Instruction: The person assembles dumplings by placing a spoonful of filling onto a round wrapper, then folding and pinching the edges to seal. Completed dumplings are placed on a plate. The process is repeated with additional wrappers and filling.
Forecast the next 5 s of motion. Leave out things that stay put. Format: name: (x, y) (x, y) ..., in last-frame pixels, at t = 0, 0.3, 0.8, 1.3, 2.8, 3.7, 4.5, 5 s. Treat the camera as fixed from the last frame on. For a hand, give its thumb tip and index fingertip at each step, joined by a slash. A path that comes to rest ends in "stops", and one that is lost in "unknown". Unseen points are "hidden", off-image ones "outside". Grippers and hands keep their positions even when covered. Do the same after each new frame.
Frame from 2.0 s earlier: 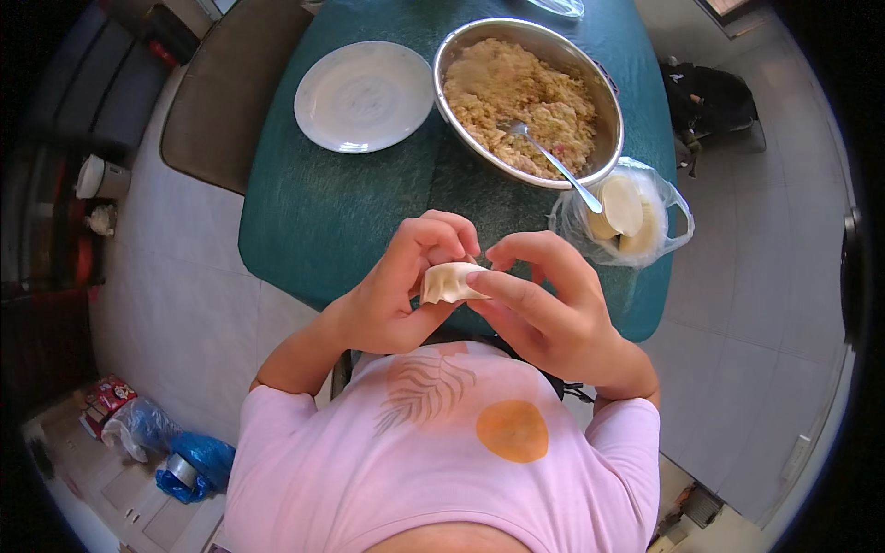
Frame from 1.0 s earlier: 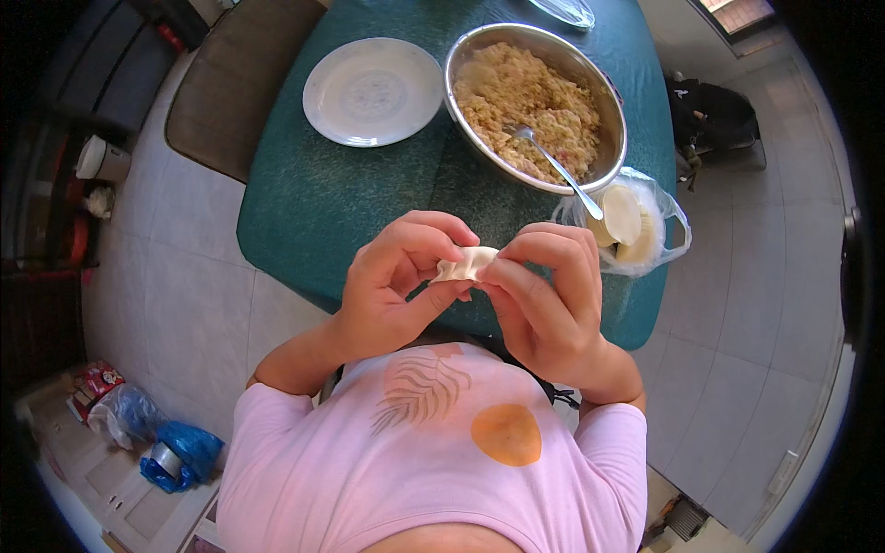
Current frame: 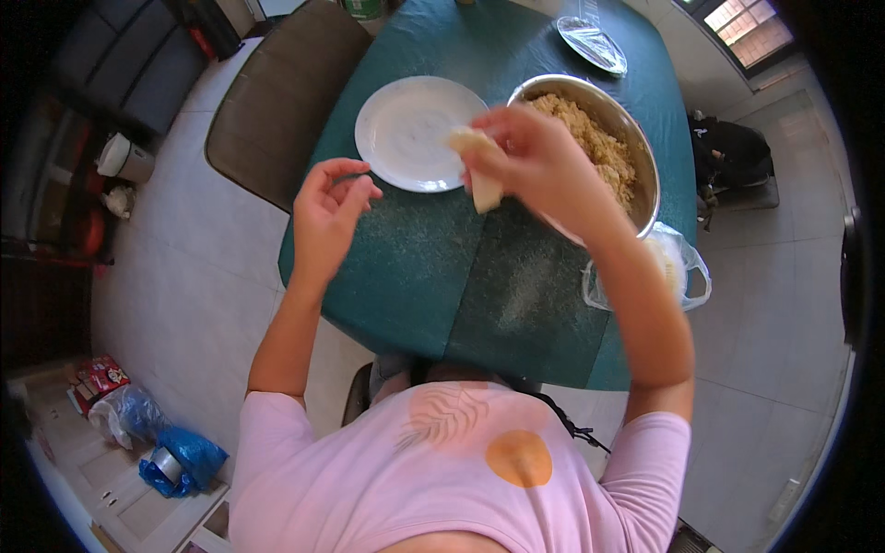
folded dumpling: (478, 163) (417, 98) (408, 99) stops
round dumpling wrapper: (652, 266) (652, 266) (652, 266) (652, 266) (520, 310) (468, 240) (460, 207) (464, 208)
metal spoon: (600, 222) (600, 222) (600, 222) (600, 222) (595, 207) (597, 175) (612, 160) (592, 177)
left hand: (365, 180)/(363, 165) (359, 179)/(358, 166) (338, 199)/(338, 191) (403, 211)/(407, 206) (517, 301)/(533, 288) (460, 221)/(486, 215) (453, 181)/(472, 176) (456, 182)/(478, 179)
right hand: (466, 154)/(469, 134) (420, 106)/(415, 94) (410, 81)/(404, 74) (709, 277)/(707, 275) (615, 239)/(619, 228) (629, 179)/(624, 180) (629, 176)/(630, 167) (617, 185)/(615, 179)

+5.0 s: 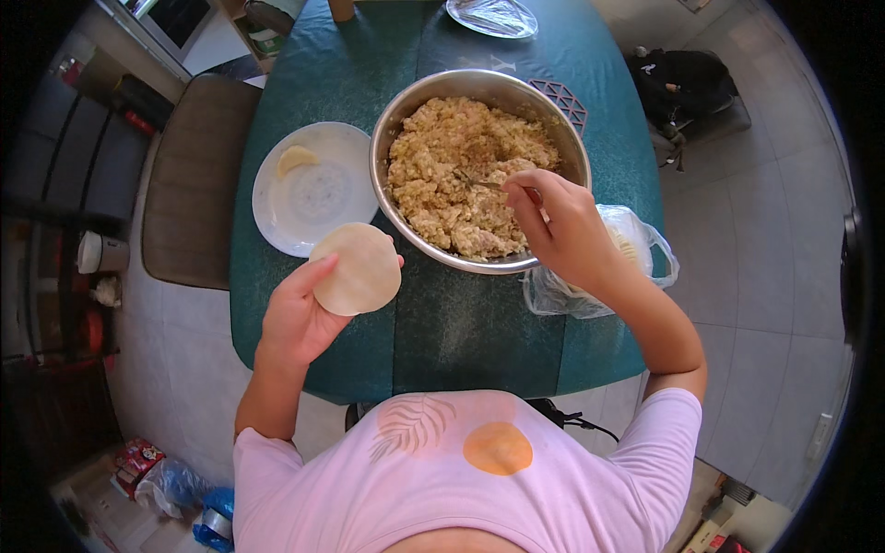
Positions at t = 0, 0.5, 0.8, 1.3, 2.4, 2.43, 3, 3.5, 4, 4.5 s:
round dumpling wrapper: (355, 268) (352, 251) (420, 210) (482, 192) (483, 201) (483, 202) (472, 206) (463, 207) (454, 208) (439, 252)
metal spoon: (491, 185) (521, 179) (580, 154) (563, 179) (546, 214) (540, 222) (593, 212) (568, 225) (572, 170) (507, 205)
left hand: (332, 253)/(366, 231) (323, 229)/(361, 212) (387, 174)/(426, 168) (449, 139)/(495, 142) (435, 140)/(496, 149) (434, 140)/(496, 149) (412, 142)/(486, 153) unknown
right hand: (514, 192)/(512, 184) (584, 160)/(569, 163) (670, 158)/(647, 152) (664, 201)/(650, 191) (623, 296)/(631, 274) (620, 298)/(628, 279) (680, 299)/(677, 277) (668, 311)/(661, 277) (640, 239)/(637, 220) (533, 298)/(529, 274)

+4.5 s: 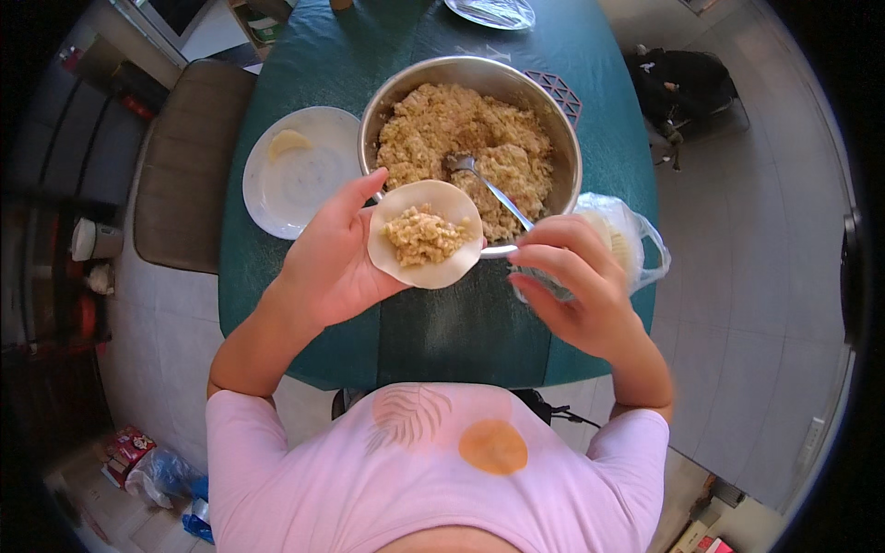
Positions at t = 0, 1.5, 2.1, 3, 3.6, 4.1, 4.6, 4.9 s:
round dumpling wrapper: (425, 234) (459, 387) (463, 381) (469, 389) (468, 392) (469, 390) (476, 390) (482, 396)
left hand: (374, 169)/(441, 182) (472, 384)/(483, 357) (489, 374)/(485, 363) (486, 370)/(487, 365) (486, 381)/(485, 370) (495, 385)/(492, 374) (492, 400)/(492, 384) (493, 401)/(497, 382)
right hand: (520, 283)/(515, 257) (498, 386)/(502, 379) (499, 386)/(507, 377) (506, 393)/(515, 380) (500, 402)/(509, 388) (504, 399)/(510, 391) (509, 396)/(513, 385) (515, 398)/(523, 391)

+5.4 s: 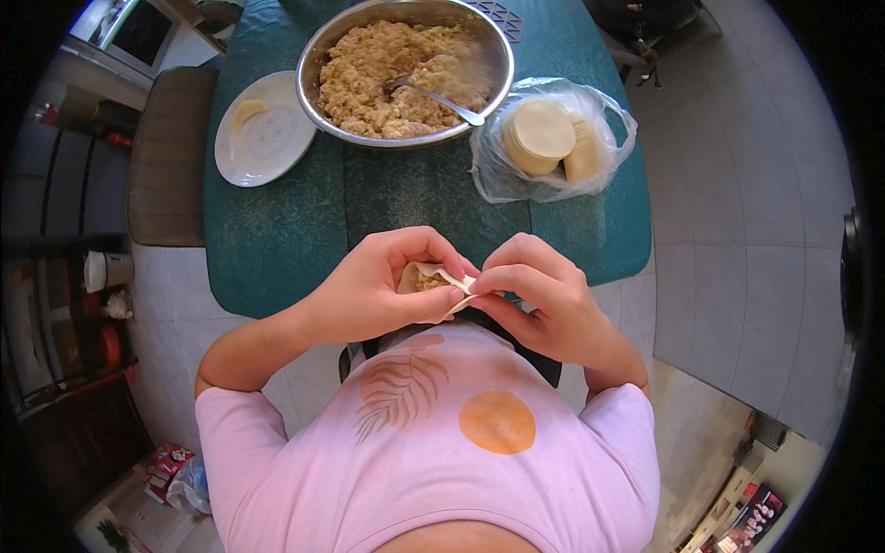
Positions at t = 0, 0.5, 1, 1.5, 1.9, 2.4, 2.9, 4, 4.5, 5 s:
round dumpling wrapper: (434, 288) (443, 281) (444, 280) (449, 286) (458, 287) (458, 288) (448, 284) (450, 280) (451, 272) (448, 265)
left hand: (454, 299)/(457, 282) (450, 289)/(453, 275) (450, 296)/(460, 262) (448, 285)/(452, 267) (451, 302)/(459, 292) (449, 296)/(452, 277) (453, 286)/(454, 273) (445, 297)/(455, 278) (439, 276)/(447, 255) (434, 262)/(442, 247)
right hand: (478, 305)/(479, 285) (478, 296)/(483, 280) (480, 297)/(486, 278) (478, 301)/(483, 280) (475, 304)/(479, 284) (479, 302)/(482, 276) (477, 304)/(474, 282) (473, 292)/(467, 270) (472, 280)/(468, 261) (470, 273)/(466, 254)

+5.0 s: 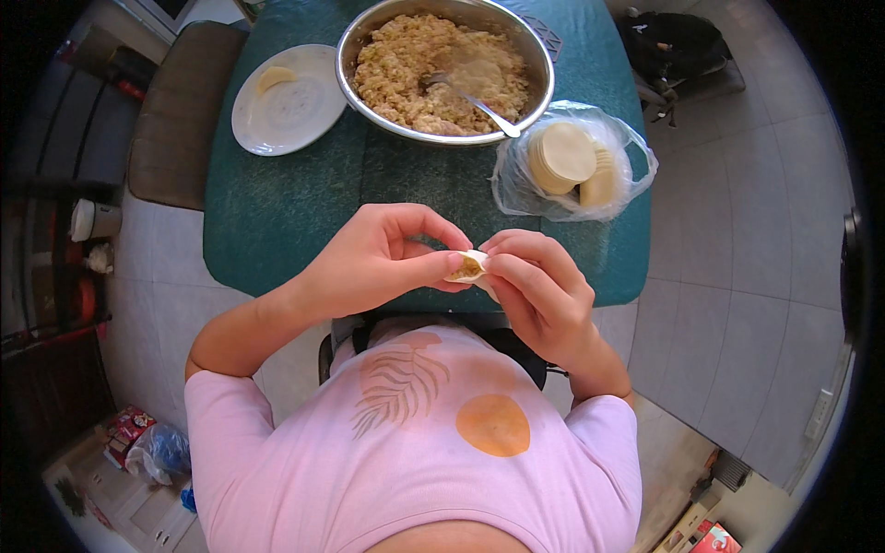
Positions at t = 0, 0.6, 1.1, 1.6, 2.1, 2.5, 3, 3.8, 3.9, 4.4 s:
round dumpling wrapper: (469, 268) (467, 262) (464, 262) (467, 273) (466, 281) (466, 276) (479, 274) (440, 218) (438, 216) (409, 203)
left hand: (457, 263)/(464, 249) (456, 261)/(458, 249) (452, 266)/(452, 250) (458, 268)/(461, 252) (460, 269)/(465, 258) (455, 265)/(460, 252) (457, 272)/(471, 244) (434, 228)/(445, 180) (432, 227)/(440, 177) (405, 219)/(399, 183)
right hand: (488, 279)/(491, 260) (485, 275)/(485, 252) (481, 275)/(483, 253) (480, 275)/(484, 255) (476, 287)/(480, 264) (476, 283)/(481, 260) (481, 266)/(485, 243) (445, 220)/(446, 194) (439, 219)/(438, 192) (411, 201)/(411, 183)

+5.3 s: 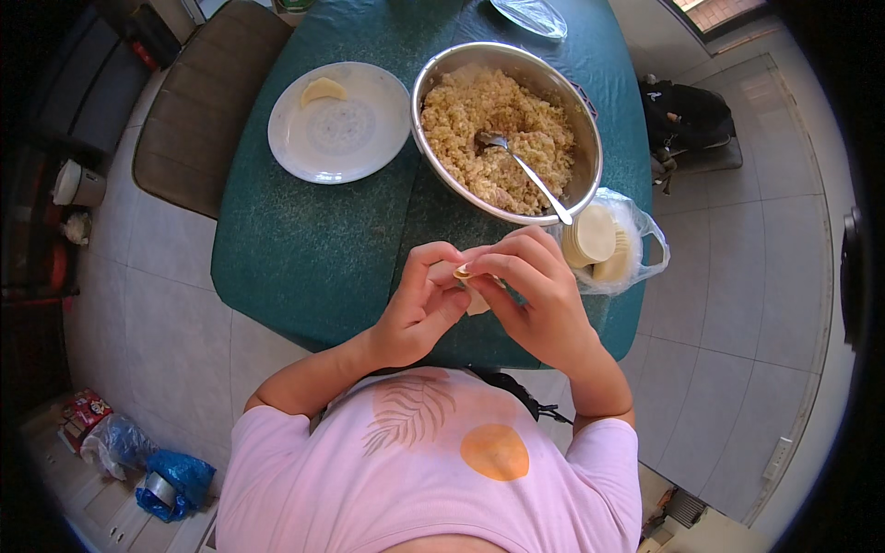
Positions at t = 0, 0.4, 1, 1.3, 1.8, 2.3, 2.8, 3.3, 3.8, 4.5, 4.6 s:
round dumpling wrapper: (474, 286) (462, 278) (449, 261) (515, 153) (526, 122) (514, 121) (511, 135) (505, 121) (485, 122) (434, 126) (367, 103)
left hand: (466, 299)/(463, 253) (451, 292)/(452, 238) (418, 273)/(416, 229) (439, 170)/(442, 138) (494, 118)/(489, 105) (487, 111)/(484, 105) (496, 110)/(499, 108) (498, 130)/(500, 108) (484, 130)/(487, 110) (423, 117)/(429, 105) (361, 101)/(367, 89)
right hand: (482, 283)/(476, 266) (478, 282)/(486, 232) (443, 272)/(445, 236) (506, 168)/(510, 140) (514, 140)/(524, 110) (506, 141)/(515, 114) (507, 143)/(505, 127) (520, 140)/(517, 119) (508, 134)/(510, 117) (507, 150)/(506, 134) (513, 151)/(511, 135)

